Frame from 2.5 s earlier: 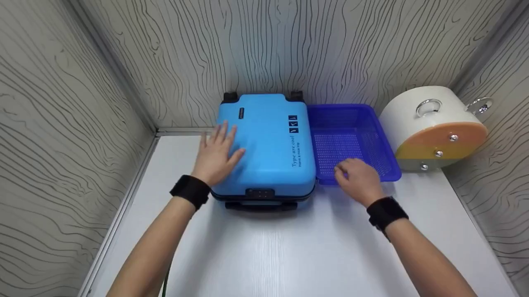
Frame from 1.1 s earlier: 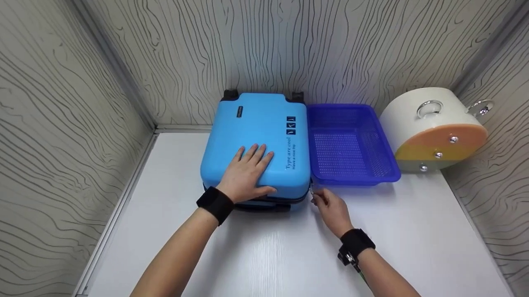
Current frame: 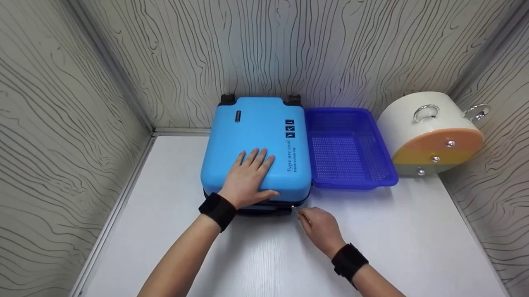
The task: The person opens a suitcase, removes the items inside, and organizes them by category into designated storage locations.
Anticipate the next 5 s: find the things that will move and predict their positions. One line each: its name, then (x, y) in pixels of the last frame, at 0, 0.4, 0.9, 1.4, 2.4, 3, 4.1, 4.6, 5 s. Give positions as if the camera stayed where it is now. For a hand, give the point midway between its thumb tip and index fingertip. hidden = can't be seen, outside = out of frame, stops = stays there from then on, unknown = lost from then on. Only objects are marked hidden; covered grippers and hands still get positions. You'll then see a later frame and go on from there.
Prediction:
right hand: (303, 222) (294, 221) (268, 224) (285, 211) (284, 184) stops

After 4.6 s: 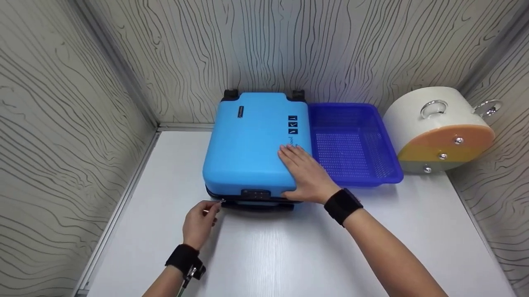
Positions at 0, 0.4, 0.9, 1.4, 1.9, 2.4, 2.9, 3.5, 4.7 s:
blue hard-shell suitcase: (260, 149) (259, 149) (259, 150) (259, 149) (259, 149) (259, 149) (259, 149) (259, 150) (241, 158)
left hand: (226, 212) (213, 207) (207, 196) (208, 183) (210, 176) (216, 146) (237, 159) unknown

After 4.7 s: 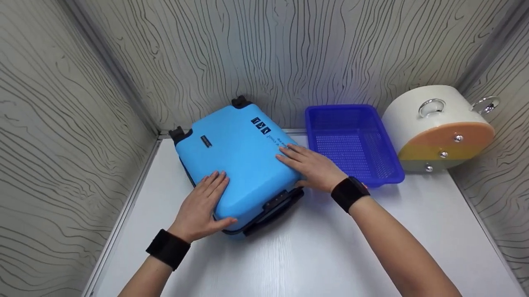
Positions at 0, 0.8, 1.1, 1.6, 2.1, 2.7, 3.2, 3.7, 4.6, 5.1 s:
blue hard-shell suitcase: (241, 163) (241, 160) (240, 158) (242, 157) (242, 157) (249, 151) stops
left hand: (239, 205) (259, 200) (273, 190) (261, 182) (198, 160) (215, 161) (217, 160) (266, 205) (279, 201) (275, 201)
right hand: (292, 179) (300, 170) (290, 187) (275, 188) (277, 187) (295, 170) (293, 168) (293, 169) (283, 170) unknown

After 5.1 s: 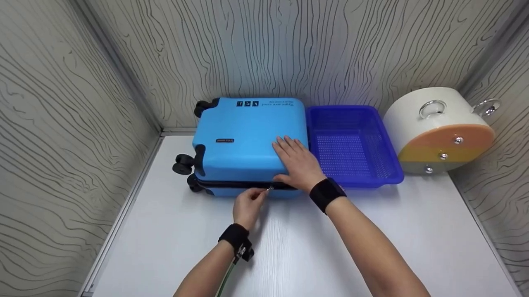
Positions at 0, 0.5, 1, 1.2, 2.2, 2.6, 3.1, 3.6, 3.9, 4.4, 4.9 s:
left hand: (274, 198) (261, 198) (249, 199) (244, 199) (222, 199) (214, 197) (204, 194) (196, 187) (192, 184) (214, 153) (236, 164)

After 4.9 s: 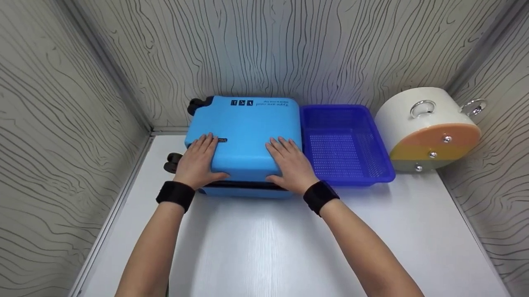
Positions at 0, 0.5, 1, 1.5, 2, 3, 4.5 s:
left hand: (230, 164) (229, 167) (231, 170) (234, 172) (219, 164) (204, 167) (258, 177)
right hand: (273, 168) (274, 169) (276, 169) (280, 165) (286, 159) (276, 173) (268, 172)

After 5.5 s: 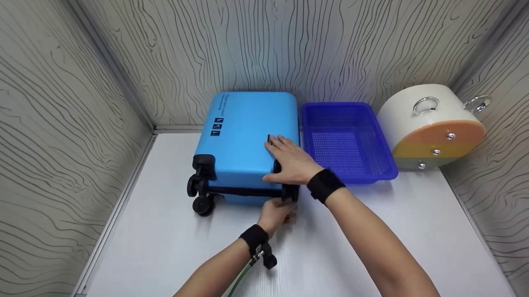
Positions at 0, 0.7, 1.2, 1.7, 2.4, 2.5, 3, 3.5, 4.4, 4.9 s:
left hand: (301, 210) (296, 210) (282, 209) (260, 208) (234, 206) (229, 206) (209, 205) (199, 191) (201, 174) (219, 152)

